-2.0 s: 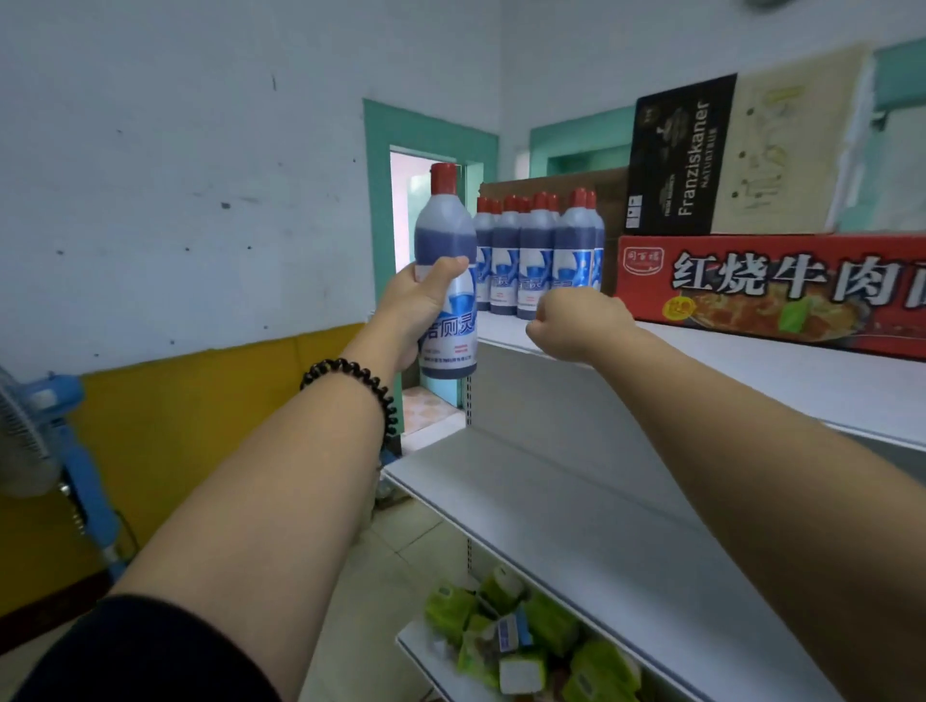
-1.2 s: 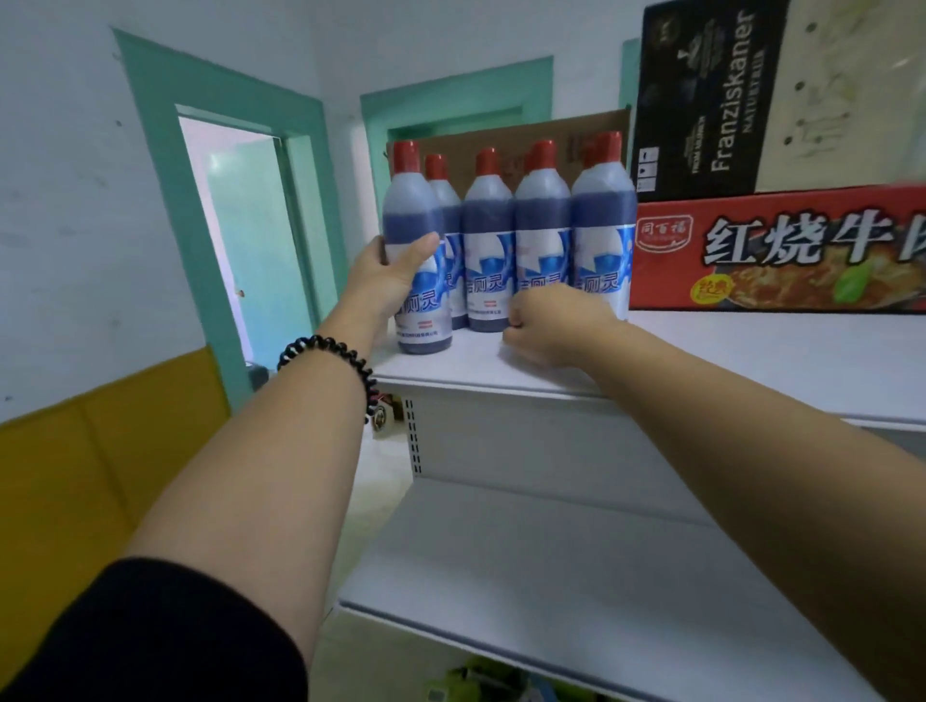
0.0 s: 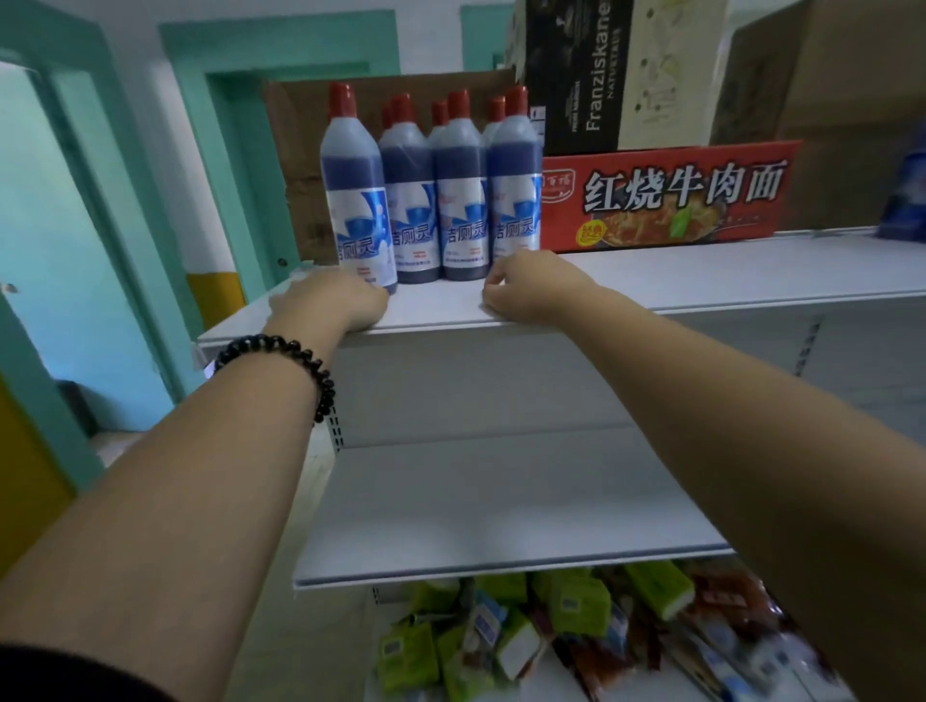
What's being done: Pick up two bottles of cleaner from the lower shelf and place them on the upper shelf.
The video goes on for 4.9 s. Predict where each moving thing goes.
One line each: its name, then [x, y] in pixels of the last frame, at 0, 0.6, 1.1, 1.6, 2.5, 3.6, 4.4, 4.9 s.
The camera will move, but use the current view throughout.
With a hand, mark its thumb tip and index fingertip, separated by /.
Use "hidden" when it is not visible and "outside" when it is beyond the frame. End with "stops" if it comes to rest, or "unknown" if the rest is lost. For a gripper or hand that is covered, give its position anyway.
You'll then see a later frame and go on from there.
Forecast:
left hand: [390, 288]/[350, 284] [908, 322]/[834, 313] outside outside outside outside outside outside
right hand: [486, 291]/[493, 293] outside outside outside outside outside outside outside

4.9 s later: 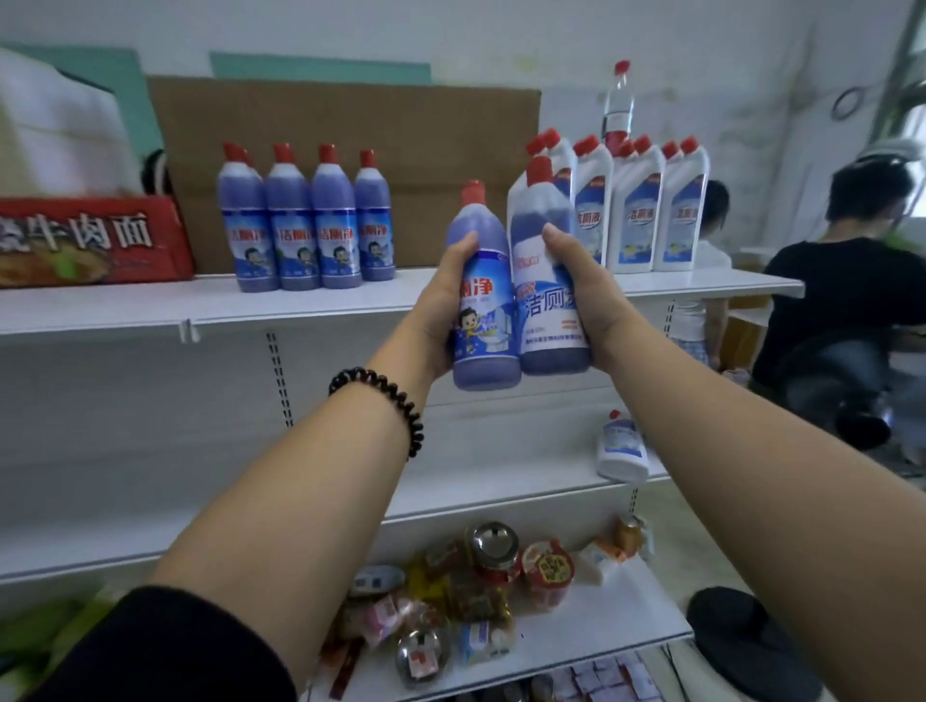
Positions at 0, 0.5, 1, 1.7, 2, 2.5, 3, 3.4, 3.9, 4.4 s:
purple cleaner bottle with cartoon label: [482, 294] [451, 214] [299, 219] outside outside outside outside outside outside outside
dark blue cleaner bottle with white label: [548, 275] [526, 195] [384, 206] outside outside outside outside outside outside outside
left hand: [487, 242]/[518, 276] [473, 160]/[495, 197] [330, 172]/[338, 200] outside outside outside outside outside outside outside
right hand: [533, 233]/[514, 256] [499, 163]/[487, 185] [345, 190]/[349, 196] outside outside outside outside outside outside outside

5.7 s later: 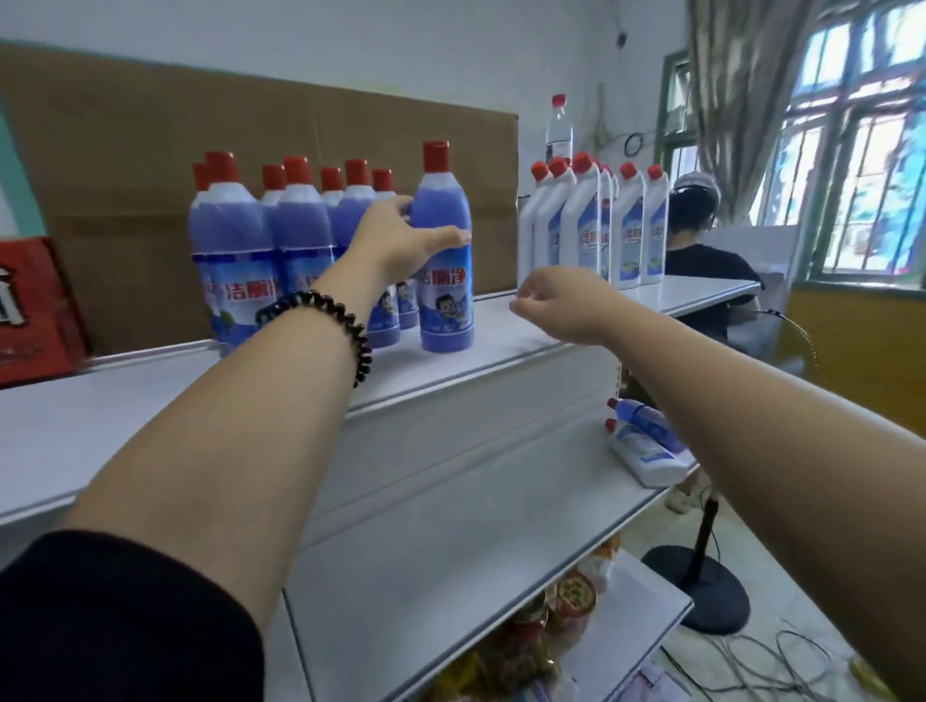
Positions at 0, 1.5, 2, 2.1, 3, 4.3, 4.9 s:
purple cleaner bottle with cartoon label: [443, 255] [416, 253] stops
white angled-neck cleaner bottle: [645, 453] [645, 453] [645, 453] [645, 453] [645, 453] [662, 431] [755, 391]
purple cleaner bottle with cartoon label: [648, 423] [648, 423] [648, 423] [648, 423] [648, 423] [700, 417] [815, 376]
left hand: [472, 237]/[448, 219] [465, 334]/[443, 350] [499, 383]/[457, 371] [528, 403]/[489, 373] [660, 440]/[638, 439] [682, 430]/[661, 433] [776, 385]/[752, 393]
right hand: [509, 300]/[518, 301] [522, 325]/[516, 336] [590, 378]/[564, 334] [608, 401]/[581, 354] [707, 434]/[689, 416] [692, 427]/[681, 431] [790, 373]/[772, 372]

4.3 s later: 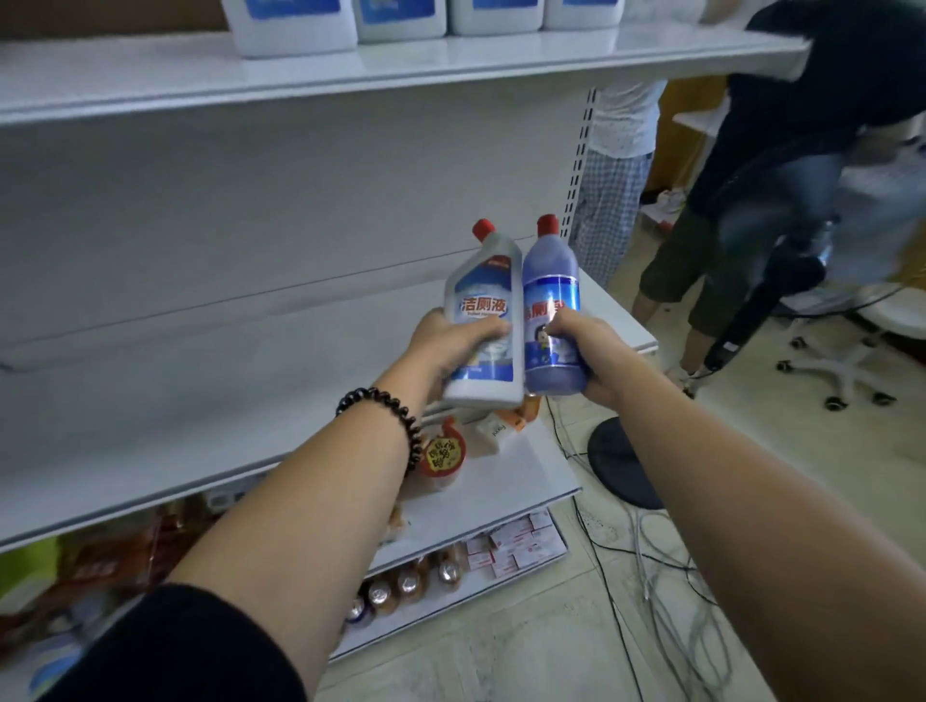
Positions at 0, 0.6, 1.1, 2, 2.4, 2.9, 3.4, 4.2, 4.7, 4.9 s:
white angled-neck cleaner bottle: [485, 321] [389, 317] hidden hidden hidden hidden hidden hidden outside outside
purple cleaner bottle with cartoon label: [553, 313] [564, 290] hidden hidden outside outside outside hidden hidden hidden
left hand: [510, 328]/[488, 324] [427, 312]/[411, 315] unknown
right hand: [538, 325]/[536, 325] [507, 285]/[549, 269] unknown

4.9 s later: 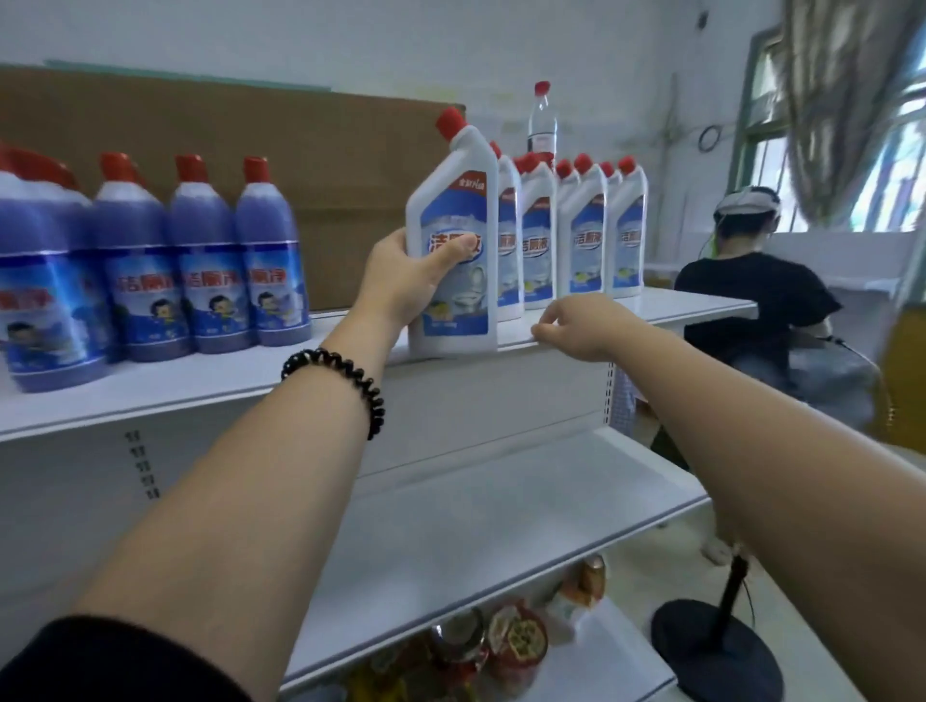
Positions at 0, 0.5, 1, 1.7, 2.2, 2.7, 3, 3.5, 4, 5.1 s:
white angled-neck cleaner bottle: [454, 243] [576, 236] [564, 233] [546, 239] stops
left hand: [476, 241]/[457, 236] [599, 232]/[551, 239] [575, 244]/[529, 220] [498, 257]/[474, 252] [493, 271]/[451, 247] [526, 297]/[477, 297] [526, 290]/[491, 275] [522, 295]/[503, 270] [526, 292]/[500, 271] [533, 290]/[488, 271]
right hand: [531, 327]/[543, 328] [620, 307]/[613, 308] [569, 298]/[568, 296] [555, 297]/[556, 280] [556, 296]/[556, 285] [609, 295]/[625, 295] [620, 284]/[635, 265] [619, 278]/[605, 267] [611, 281]/[605, 269] [619, 270]/[637, 249]

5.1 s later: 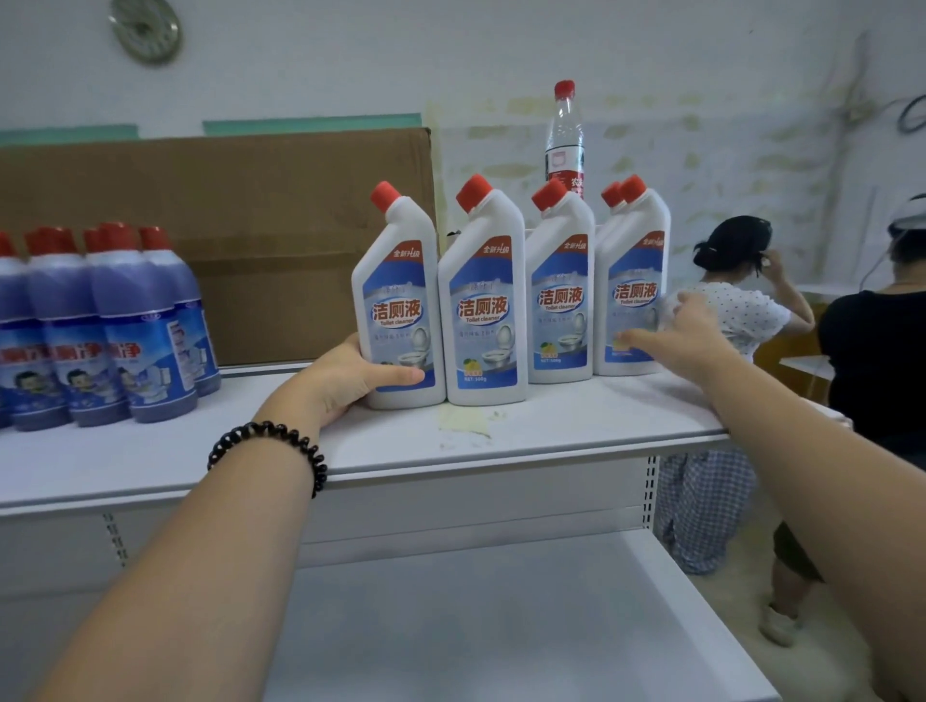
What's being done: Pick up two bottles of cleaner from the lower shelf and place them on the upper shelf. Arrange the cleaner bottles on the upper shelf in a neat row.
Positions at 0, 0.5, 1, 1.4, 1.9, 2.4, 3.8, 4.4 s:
left hand: [432, 378]/[414, 338] [421, 388]/[408, 346] [415, 385]/[406, 347] [438, 399]/[381, 363] [385, 418]/[350, 432] [39, 486]/[20, 501] outside outside
right hand: [619, 338]/[661, 305] [478, 389]/[496, 359] [479, 387]/[502, 361] [483, 390]/[521, 387] [498, 408]/[525, 410] [224, 447]/[262, 450] [126, 416]/[154, 390] [112, 413]/[175, 384]

